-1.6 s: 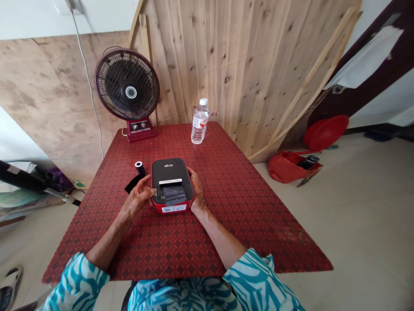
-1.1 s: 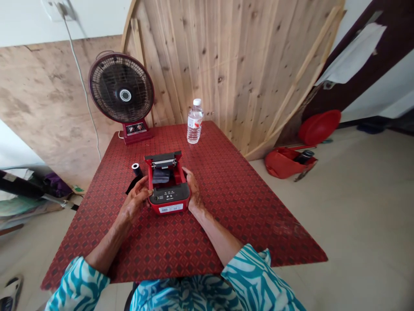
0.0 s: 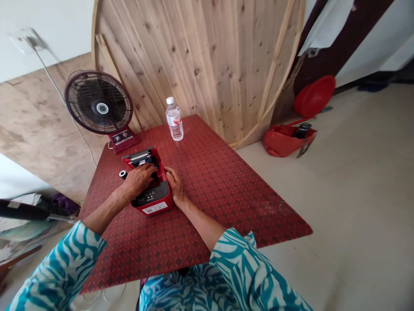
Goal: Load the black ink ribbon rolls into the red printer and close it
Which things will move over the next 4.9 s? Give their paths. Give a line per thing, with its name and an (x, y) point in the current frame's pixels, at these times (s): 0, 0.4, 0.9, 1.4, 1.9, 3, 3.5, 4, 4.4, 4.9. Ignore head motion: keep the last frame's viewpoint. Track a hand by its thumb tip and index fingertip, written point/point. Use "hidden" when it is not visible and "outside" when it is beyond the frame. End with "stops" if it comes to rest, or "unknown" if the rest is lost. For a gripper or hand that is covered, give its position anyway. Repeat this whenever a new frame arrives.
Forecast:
red printer with black lid: (150, 184) (150, 184) (150, 186) (151, 186) (152, 186) (149, 200) stops
black ink ribbon roll: (151, 172) (152, 173) (151, 177) (104, 188) hidden (115, 191) stops
black ink ribbon roll: (124, 175) (124, 175) (124, 175) (124, 175) (124, 175) (125, 182) (109, 197) (144, 199) (153, 195) (153, 192)
left hand: (152, 179)/(158, 174) (152, 178)/(154, 178) (149, 183)/(153, 173) (106, 188)/(102, 186) (119, 192)/(122, 187) (124, 180)/(127, 175) (108, 194)/(115, 181) (143, 202)/(150, 191) (149, 199)/(157, 191) (148, 196)/(157, 190)
right hand: (167, 173)/(162, 168) (167, 172)/(162, 168) (168, 173)/(163, 169) (169, 175)/(165, 170) (169, 175)/(165, 171) (177, 207)/(173, 201) (174, 207)/(169, 201) (176, 210)/(168, 201) stops

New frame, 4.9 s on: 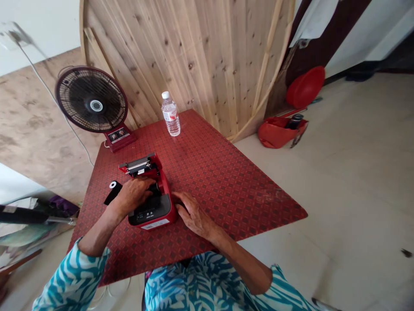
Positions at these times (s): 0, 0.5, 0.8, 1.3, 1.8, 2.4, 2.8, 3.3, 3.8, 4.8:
black ink ribbon roll: (154, 187) (149, 191) (149, 191) (149, 191) (149, 191) (149, 191) (149, 191) (149, 191) (151, 186) (95, 217)
left hand: (150, 192)/(158, 185) (149, 210)/(152, 196) (146, 207)/(152, 205) (151, 225)/(159, 221) (154, 231)/(154, 218) (124, 212)/(131, 199) (132, 207)/(133, 192) (133, 206)/(133, 191) (150, 193)/(156, 190) (98, 219)/(93, 211)
right hand: (179, 205)/(170, 195) (179, 206)/(170, 194) (178, 205)/(170, 194) (169, 163)/(165, 157) (165, 184)/(161, 179) (168, 183)/(161, 176) (171, 185)/(165, 177) stops

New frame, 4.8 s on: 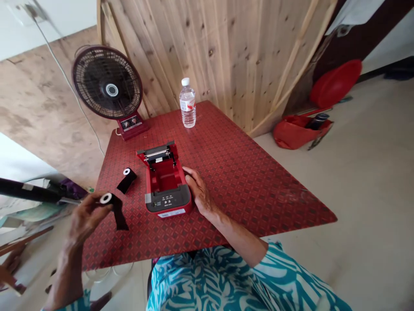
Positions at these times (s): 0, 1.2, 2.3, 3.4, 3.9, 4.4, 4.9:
black ink ribbon roll: (129, 175) (122, 175) (165, 185) (159, 186) stops
black ink ribbon roll: (110, 201) (118, 212) stops
left hand: (113, 204)/(107, 196) (119, 180)/(120, 173) (164, 195)/(169, 193) (167, 214)/(174, 211) (165, 214)/(166, 204) (153, 208)/(153, 192) (149, 197)/(145, 182)

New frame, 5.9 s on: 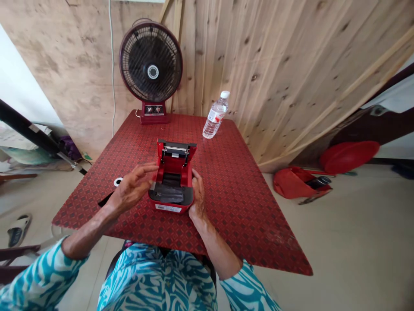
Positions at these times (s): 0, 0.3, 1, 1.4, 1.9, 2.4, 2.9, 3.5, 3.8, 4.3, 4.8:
black ink ribbon roll: (172, 178) (175, 176) (153, 157) (138, 165) stops
black ink ribbon roll: (119, 182) (119, 182) (119, 182) (119, 182) (119, 185) (133, 178) (174, 174) (174, 176) stops
left hand: (158, 181)/(162, 169) (176, 177)/(179, 179) (150, 162)/(155, 148) (138, 167)/(137, 162) (120, 193)/(125, 181) (133, 188)/(138, 175) (173, 179)/(176, 173) (172, 180)/(177, 174) (176, 179)/(178, 179) (172, 186)/(175, 190) (168, 206)/(177, 206)
right hand: (195, 178)/(190, 170) (194, 178)/(190, 170) (194, 179)/(190, 170) (193, 179)/(190, 171) (193, 179)/(189, 172) (193, 179)/(190, 171) (193, 178)/(190, 169) (193, 178)/(190, 170) (193, 177)/(190, 169) (193, 177)/(190, 170) (200, 162)/(197, 155)

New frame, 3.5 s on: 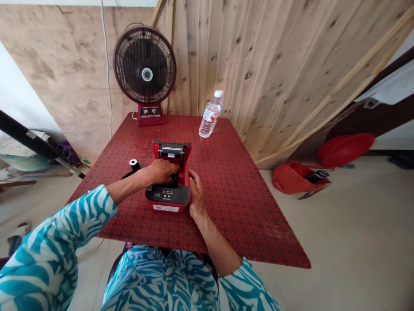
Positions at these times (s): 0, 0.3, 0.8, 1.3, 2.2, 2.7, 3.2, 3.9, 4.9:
left hand: (170, 181)/(175, 175) (172, 179)/(176, 180) (169, 187)/(173, 191) (166, 206)/(174, 206) (157, 195)/(156, 179) (144, 187)/(147, 174) (152, 185)/(154, 169) (151, 186)/(155, 169) (169, 184)/(176, 183)
right hand: (190, 177)/(187, 170) (190, 177)/(187, 169) (190, 177)/(187, 170) (197, 161)/(194, 155) (188, 172)/(186, 163) (190, 175)/(186, 164) (192, 179)/(190, 168) stops

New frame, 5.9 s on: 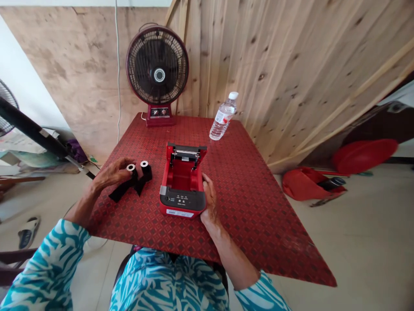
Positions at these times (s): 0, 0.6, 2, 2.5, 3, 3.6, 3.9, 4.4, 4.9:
black ink ribbon roll: (146, 169) (142, 162) (185, 183) (183, 181) (183, 181) hidden hidden hidden hidden
left hand: (134, 173)/(135, 164) (142, 163)/(143, 159) (184, 200)/(188, 191) (183, 206)/(187, 207) (179, 212)/(187, 211) (177, 205)/(174, 182) (173, 207)/(173, 184) (162, 185)/(161, 172) (164, 187)/(164, 171)

